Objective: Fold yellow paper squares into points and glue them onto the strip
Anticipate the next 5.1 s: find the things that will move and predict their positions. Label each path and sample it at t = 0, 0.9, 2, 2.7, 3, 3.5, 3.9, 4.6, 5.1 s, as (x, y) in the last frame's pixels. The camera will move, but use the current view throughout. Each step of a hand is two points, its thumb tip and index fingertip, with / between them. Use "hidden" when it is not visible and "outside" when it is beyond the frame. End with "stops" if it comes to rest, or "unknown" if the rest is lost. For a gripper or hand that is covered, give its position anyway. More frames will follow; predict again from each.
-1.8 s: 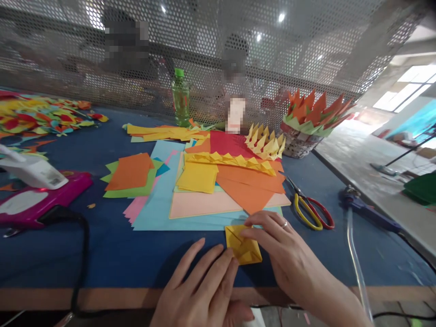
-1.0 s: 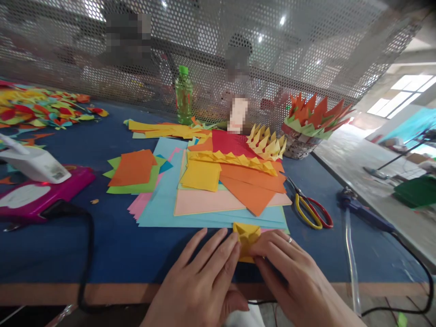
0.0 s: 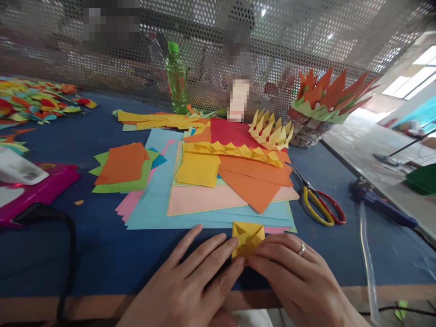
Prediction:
folded yellow paper piece: (248, 240) (249, 242) (251, 246) (247, 260) (234, 256) (230, 256) stops
left hand: (237, 308)/(245, 262) (233, 288)/(244, 265) (239, 301)/(239, 264) (242, 290)/(252, 252) (215, 288)/(235, 273) (218, 326)/(228, 286) (214, 322)/(225, 290) (206, 315)/(223, 293) outside/(226, 290)
right hand: (266, 267)/(249, 263) (261, 256)/(253, 261) (283, 246)/(252, 239) (271, 265)/(259, 271) (259, 271)/(250, 277) (247, 266)/(231, 260) (247, 267)/(230, 271) (242, 283)/(238, 279) (248, 278)/(241, 277)

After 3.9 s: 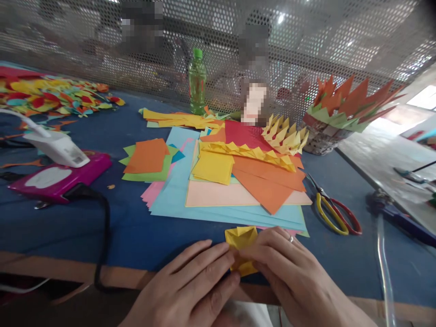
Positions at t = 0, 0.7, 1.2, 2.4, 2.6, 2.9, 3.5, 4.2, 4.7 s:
folded yellow paper piece: (243, 249) (243, 248) (243, 248) (245, 247) (244, 246) (245, 248) (247, 250) (258, 240) (259, 239)
left hand: (227, 307)/(238, 281) (221, 299)/(236, 282) (231, 318)/(239, 279) (236, 304)/(245, 275) (230, 285)/(243, 277) (234, 301)/(245, 277) (230, 298)/(244, 277) (260, 311)/(255, 259) (254, 299)/(255, 256)
right hand: (260, 261)/(243, 263) (256, 275)/(251, 271) (261, 270)/(254, 269) (264, 263)/(249, 265) (265, 257)/(250, 263) (273, 257)/(259, 260) (275, 242)/(261, 246) (281, 261)/(268, 265) (274, 254)/(263, 259)

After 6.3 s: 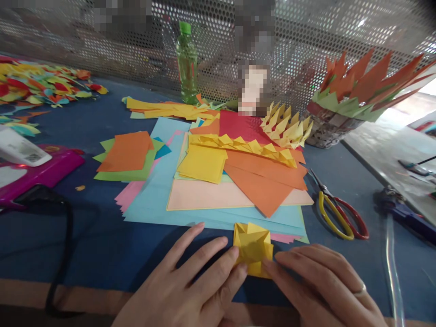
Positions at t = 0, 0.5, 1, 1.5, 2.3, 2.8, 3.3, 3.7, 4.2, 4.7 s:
folded yellow paper piece: (253, 249) (252, 246) (253, 249) (254, 251) (249, 272) (244, 321) (243, 304) (243, 287) (236, 284) (238, 282)
left hand: (239, 322)/(243, 271) (234, 306)/(245, 268) (235, 326)/(240, 274) outside/(236, 278) (228, 275)/(240, 232) (207, 302)/(245, 315) (212, 299)/(250, 278) (235, 311)/(236, 271) (198, 289)/(226, 285) (209, 282)/(233, 275)
right hand: (289, 275)/(269, 270) (271, 275)/(258, 276) (273, 275)/(260, 275) (305, 273)/(278, 259) (274, 249)/(266, 254) outside/(252, 284) (269, 283)/(254, 276) (273, 282)/(256, 274) (262, 294)/(250, 285) (252, 290)/(239, 274)

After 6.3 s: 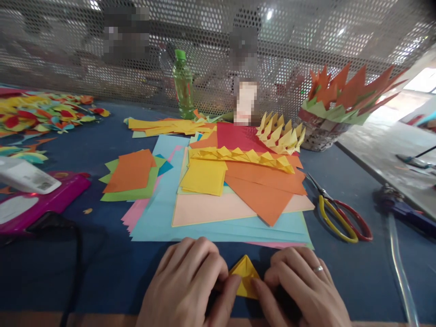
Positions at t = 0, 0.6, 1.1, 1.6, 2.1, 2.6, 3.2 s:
left hand: (223, 271)/(218, 288) (225, 271)/(218, 289) (223, 271)/(217, 273) (216, 273)/(226, 263) (225, 273)/(242, 266) (231, 271)/(244, 283) (228, 276)/(239, 289)
right hand: (263, 276)/(273, 294) (261, 274)/(272, 291) (261, 275)/(275, 278) (272, 279)/(264, 267) (261, 277)/(254, 265) (267, 279)/(263, 288) (269, 283)/(256, 290)

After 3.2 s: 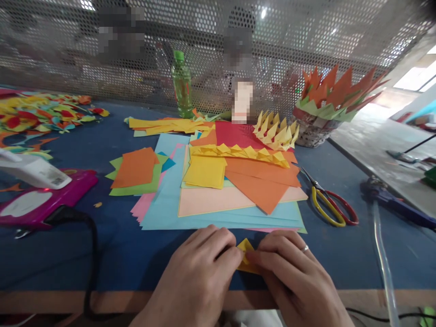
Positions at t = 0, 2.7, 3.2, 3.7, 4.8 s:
folded yellow paper piece: (247, 257) hidden hidden (250, 259) (286, 252)

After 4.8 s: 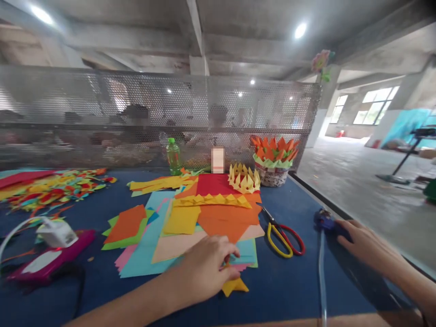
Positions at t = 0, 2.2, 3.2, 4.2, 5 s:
blue hot glue gun: (334, 227) hidden hidden (278, 200) (273, 208)
left hand: (238, 271)/(239, 263) (214, 178)/(216, 171) (220, 178)/(219, 173) (238, 217)/(238, 210) (237, 220)/(232, 214)

